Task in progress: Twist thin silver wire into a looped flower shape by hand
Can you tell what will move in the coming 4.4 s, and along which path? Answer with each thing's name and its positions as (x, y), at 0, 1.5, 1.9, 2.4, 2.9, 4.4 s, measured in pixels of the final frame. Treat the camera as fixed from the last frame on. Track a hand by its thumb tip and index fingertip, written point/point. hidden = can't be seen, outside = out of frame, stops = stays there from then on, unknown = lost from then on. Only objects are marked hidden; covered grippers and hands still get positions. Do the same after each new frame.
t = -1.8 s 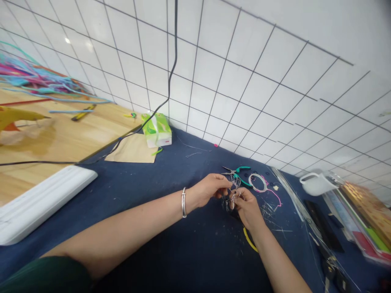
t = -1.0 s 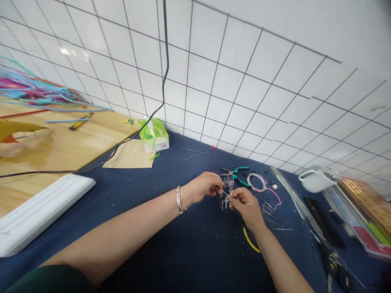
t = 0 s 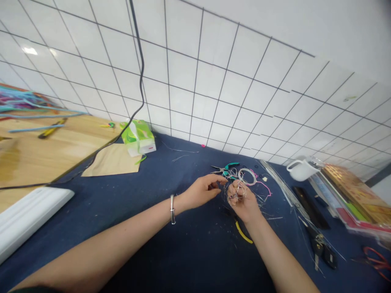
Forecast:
looped silver wire flower: (233, 193) (218, 145) (220, 155) (221, 156) (219, 155) (213, 160)
left hand: (219, 191)/(227, 182) (211, 146)/(221, 138) (219, 157)/(221, 145) (222, 159)/(219, 143) (219, 162)/(219, 148) (206, 161)/(214, 151)

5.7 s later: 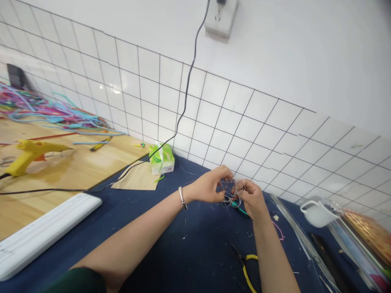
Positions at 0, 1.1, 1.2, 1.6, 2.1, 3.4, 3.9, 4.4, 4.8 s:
looped silver wire flower: (233, 191) (222, 175) (223, 177) (234, 183) (233, 187) (235, 178) (237, 180) (231, 182) (233, 178)
left hand: (222, 192)/(232, 182) (224, 174)/(223, 168) (225, 175)/(224, 170) (231, 182)/(232, 178) (230, 176)/(230, 183) (230, 181)/(230, 183) (233, 183)/(233, 186) (227, 187)/(227, 186) (228, 181)/(227, 181)
right hand: (237, 192)/(239, 189) (242, 188)/(242, 183) (235, 194)/(235, 186) (243, 184)/(238, 182) (240, 182)/(236, 180) (235, 188)/(234, 181) (238, 186)/(234, 186) (234, 189)/(231, 191) (237, 187)/(233, 188)

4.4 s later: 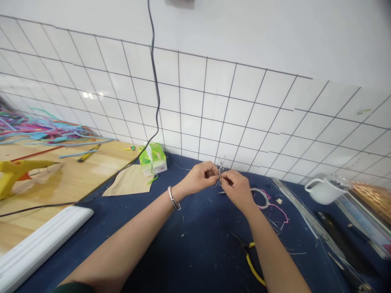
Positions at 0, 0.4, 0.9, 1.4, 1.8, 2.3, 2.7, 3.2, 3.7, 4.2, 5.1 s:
looped silver wire flower: (221, 173) (221, 168) (222, 167) (227, 183) (234, 192) (226, 188) (223, 180) (221, 179) (218, 181) (215, 178) (188, 189)
left hand: (216, 178)/(216, 178) (215, 172)/(215, 172) (213, 168)/(211, 168) (222, 187)/(223, 184) (221, 175)/(223, 167) (214, 171)/(219, 170) (208, 166)/(211, 168) (210, 166)/(212, 168) (214, 167)/(214, 172) (209, 163)/(210, 164) (167, 202)/(172, 198)
right hand: (225, 179)/(221, 182) (226, 177)/(222, 178) (233, 171)/(235, 166) (231, 174)/(231, 173) (228, 177)/(228, 174) (226, 175)/(223, 174) (231, 170)/(227, 171) (230, 169)/(226, 172) (226, 171)/(222, 173) (227, 170)/(224, 171) (217, 206)/(217, 190)

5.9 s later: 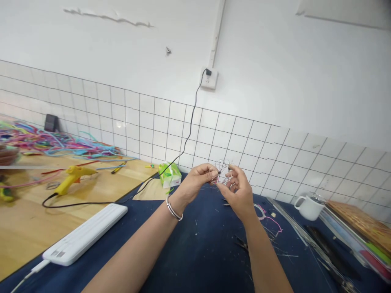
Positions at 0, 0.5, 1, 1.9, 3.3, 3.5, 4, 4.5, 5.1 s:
looped silver wire flower: (224, 175) (221, 178) (220, 176) (223, 180) (221, 175) (222, 175) (219, 179) (214, 210) (219, 212)
left hand: (218, 172)/(217, 175) (220, 175)/(218, 175) (216, 173)/(214, 173) (222, 179)/(221, 179) (220, 177)/(217, 175) (220, 177)/(218, 175) (214, 177)/(211, 177) (207, 207)/(206, 208) (211, 213)/(212, 214)
right hand: (221, 184)/(229, 167) (222, 183)/(222, 175) (229, 180)/(230, 183) (229, 180)/(227, 178) (233, 181)/(230, 182) (233, 181)/(230, 181) (238, 187)/(234, 183) (219, 225)/(216, 224) (224, 221)/(222, 227)

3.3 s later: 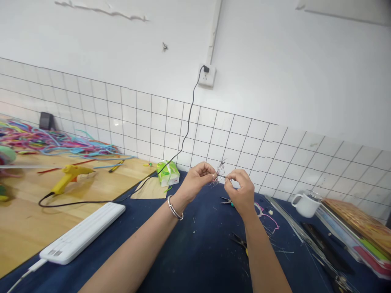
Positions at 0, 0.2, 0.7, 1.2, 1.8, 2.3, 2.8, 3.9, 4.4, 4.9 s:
looped silver wire flower: (219, 173) (219, 173) (216, 177) (211, 209) (217, 210) (220, 210) (211, 214) (213, 220) (212, 217) (215, 222)
left hand: (217, 176)/(215, 173) (217, 176)/(215, 174) (211, 176)/(208, 176) (204, 205)/(204, 206) (209, 211)/(210, 212) (206, 213)/(206, 211) (210, 218)/(209, 210) (215, 225)/(213, 224) (209, 222)/(213, 224) (209, 228)/(213, 232)
right hand: (230, 180)/(227, 181) (230, 180)/(227, 180) (235, 186)/(232, 182) (216, 223)/(214, 222) (221, 219)/(220, 225) (227, 220)/(225, 224) (216, 229)/(218, 230) (213, 233)/(212, 236) (217, 227)/(215, 230) (218, 224)/(216, 228)

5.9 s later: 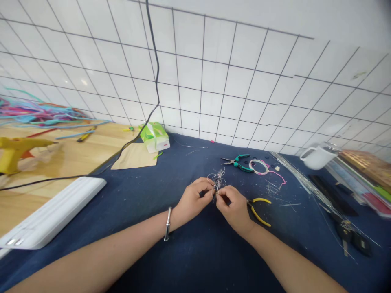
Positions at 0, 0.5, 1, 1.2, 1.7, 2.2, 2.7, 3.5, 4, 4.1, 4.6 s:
looped silver wire flower: (217, 185) (215, 181) (213, 184) (212, 186) (215, 193) (217, 192) (222, 194) (215, 190) (216, 190) (216, 187) (212, 187)
left hand: (213, 191)/(216, 195) (212, 186)/(214, 189) (207, 182)/(210, 181) (207, 183)/(208, 184) (210, 186)/(211, 190) (213, 189)/(213, 193) (217, 192)/(219, 185) (215, 187)/(213, 189) (212, 186)/(210, 184) (211, 184)/(209, 183) (208, 182)/(206, 181)
right hand: (222, 196)/(219, 199) (225, 191)/(222, 193) (228, 186)/(230, 179) (227, 187)/(231, 178) (223, 189)/(224, 184) (226, 187)/(226, 187) (230, 188)/(227, 186) (219, 197)/(219, 195) (230, 190)/(227, 193) (231, 188)/(229, 191) (231, 188)/(230, 181)

